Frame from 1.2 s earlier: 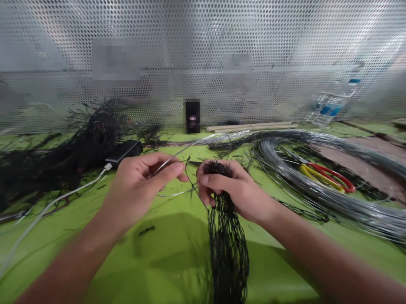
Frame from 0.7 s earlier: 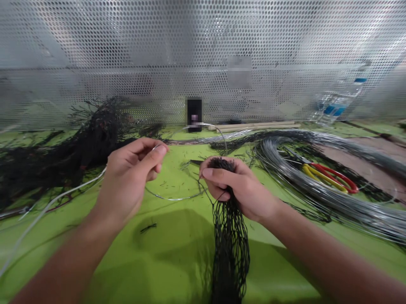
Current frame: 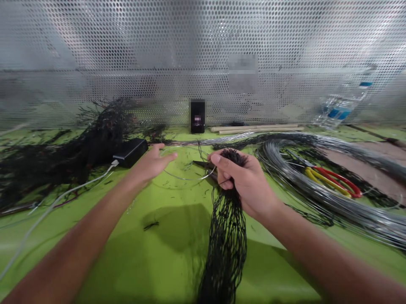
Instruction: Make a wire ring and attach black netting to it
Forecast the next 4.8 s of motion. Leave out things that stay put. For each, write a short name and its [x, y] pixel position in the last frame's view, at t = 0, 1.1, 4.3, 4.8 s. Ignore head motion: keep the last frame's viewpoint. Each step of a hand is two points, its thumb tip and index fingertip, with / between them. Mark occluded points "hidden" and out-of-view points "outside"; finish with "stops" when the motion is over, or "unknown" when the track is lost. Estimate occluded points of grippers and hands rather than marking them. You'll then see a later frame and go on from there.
piece of black netting: [226, 228] [221, 232] [207, 223] [206, 225]
left hand: [178, 152]/[168, 145] [197, 171]/[209, 160] [182, 170]/[184, 170] [180, 170]/[182, 170]
right hand: [209, 155]/[213, 162] [203, 164]/[209, 170] unknown

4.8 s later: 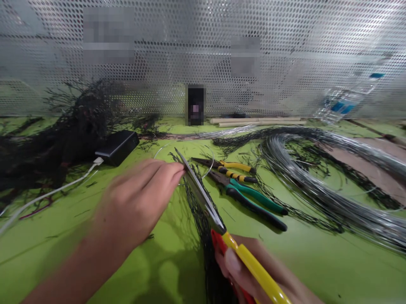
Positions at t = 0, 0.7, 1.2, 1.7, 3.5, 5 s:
piece of black netting: [207, 232] [202, 234] [202, 234] [206, 238] [227, 243] [274, 254]
red and yellow handled scissors: hidden [223, 218] [344, 159] [334, 178] outside outside
left hand: [178, 175]/[181, 175] [148, 146]/[148, 148] [145, 149]/[135, 148] [203, 176]/[183, 189] [216, 216]/[207, 156] [164, 150]/[170, 146]

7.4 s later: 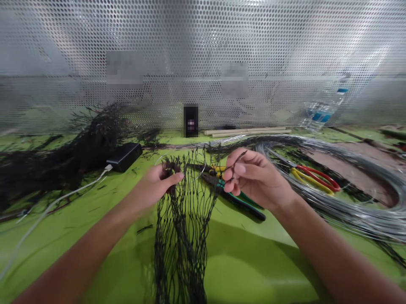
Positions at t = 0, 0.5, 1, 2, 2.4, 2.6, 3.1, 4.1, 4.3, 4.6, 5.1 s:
piece of black netting: [183, 226] [227, 233] [295, 254] [246, 239] [251, 243] [251, 244] [251, 245] [249, 240] [249, 239] [246, 239] [239, 244]
thin silver wire ring: [179, 168] [179, 168] [179, 168] [179, 168] [179, 168] [181, 170] [179, 166] [188, 172] [196, 165] [192, 173] [191, 178]
left hand: [185, 174]/[180, 172] [212, 165]/[209, 152] [222, 151]/[220, 151] [203, 192]/[201, 183] [190, 180]/[190, 175] [179, 184]/[180, 183] [181, 176]/[183, 176] [181, 178]/[186, 177] [179, 173]/[186, 172] [185, 180]/[191, 181] [189, 185]/[197, 177]

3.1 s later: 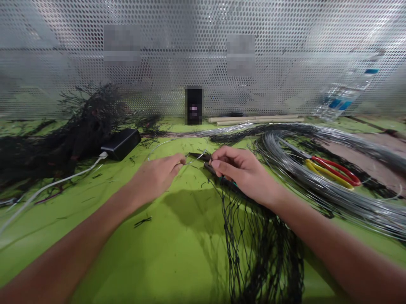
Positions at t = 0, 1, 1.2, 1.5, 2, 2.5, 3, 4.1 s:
piece of black netting: [263, 245] [264, 242] [264, 241] [262, 243] [253, 248] [251, 253] [261, 252] [239, 256]
thin silver wire ring: [179, 155] [191, 159] [201, 151] [196, 160] [195, 166] [198, 167] [195, 170] [196, 170]
left hand: [181, 165]/[184, 166] [182, 168]/[187, 166] [179, 161]/[188, 161] [187, 169]/[194, 170] [192, 175]/[201, 166] [196, 171]/[200, 174] [188, 170]/[186, 177] [197, 176]/[196, 184]
right hand: [211, 163]/[213, 167] [225, 151]/[228, 158] [226, 153]/[229, 160] [219, 161]/[219, 166] [205, 170]/[204, 176] [200, 175]/[203, 186] [224, 197]/[236, 203] [232, 197]/[232, 207]

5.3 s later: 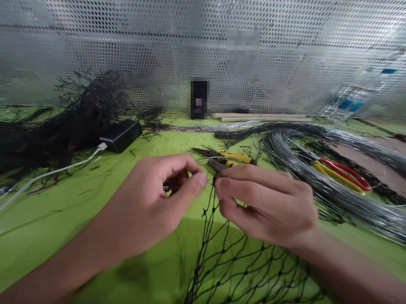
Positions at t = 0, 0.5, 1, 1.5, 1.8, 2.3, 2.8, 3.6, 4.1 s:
piece of black netting: [244, 263] [243, 264] [244, 260] [238, 260] [235, 260] [234, 259] [243, 257] [243, 257] [247, 258]
thin silver wire ring: [206, 170] [204, 171] [202, 170] [199, 175] [200, 180] [200, 177] [199, 171] stops
left hand: [206, 175]/[202, 192] [209, 180]/[204, 200] [200, 176]/[204, 184] [208, 182]/[207, 198] [208, 187]/[221, 187] [202, 183]/[223, 182] [216, 187]/[213, 177] [210, 182]/[227, 181] [207, 177]/[210, 172]
right hand: [223, 184]/[221, 203] [222, 187]/[219, 207] [226, 183]/[224, 204] [218, 188]/[215, 201] [217, 188]/[213, 201] [218, 181]/[213, 198] [222, 181]/[220, 193] [225, 181]/[221, 194] [227, 181]/[223, 195]

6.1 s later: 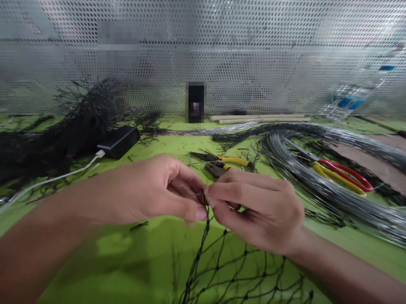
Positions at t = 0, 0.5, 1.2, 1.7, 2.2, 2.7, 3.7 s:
piece of black netting: [238, 266] [235, 268] [230, 265] [228, 261] [230, 262] [232, 257] [227, 274]
thin silver wire ring: [198, 186] [192, 186] [196, 183] [193, 180] [191, 176] [189, 173] [182, 173]
left hand: [204, 211]/[217, 213] [197, 200]/[204, 209] [207, 204]/[207, 206] unknown
right hand: [211, 194]/[205, 207] [209, 193]/[205, 211] [210, 195]/[206, 208] [215, 194]/[209, 205] [214, 192]/[214, 206] [211, 188]/[210, 194] [206, 192]/[198, 185]

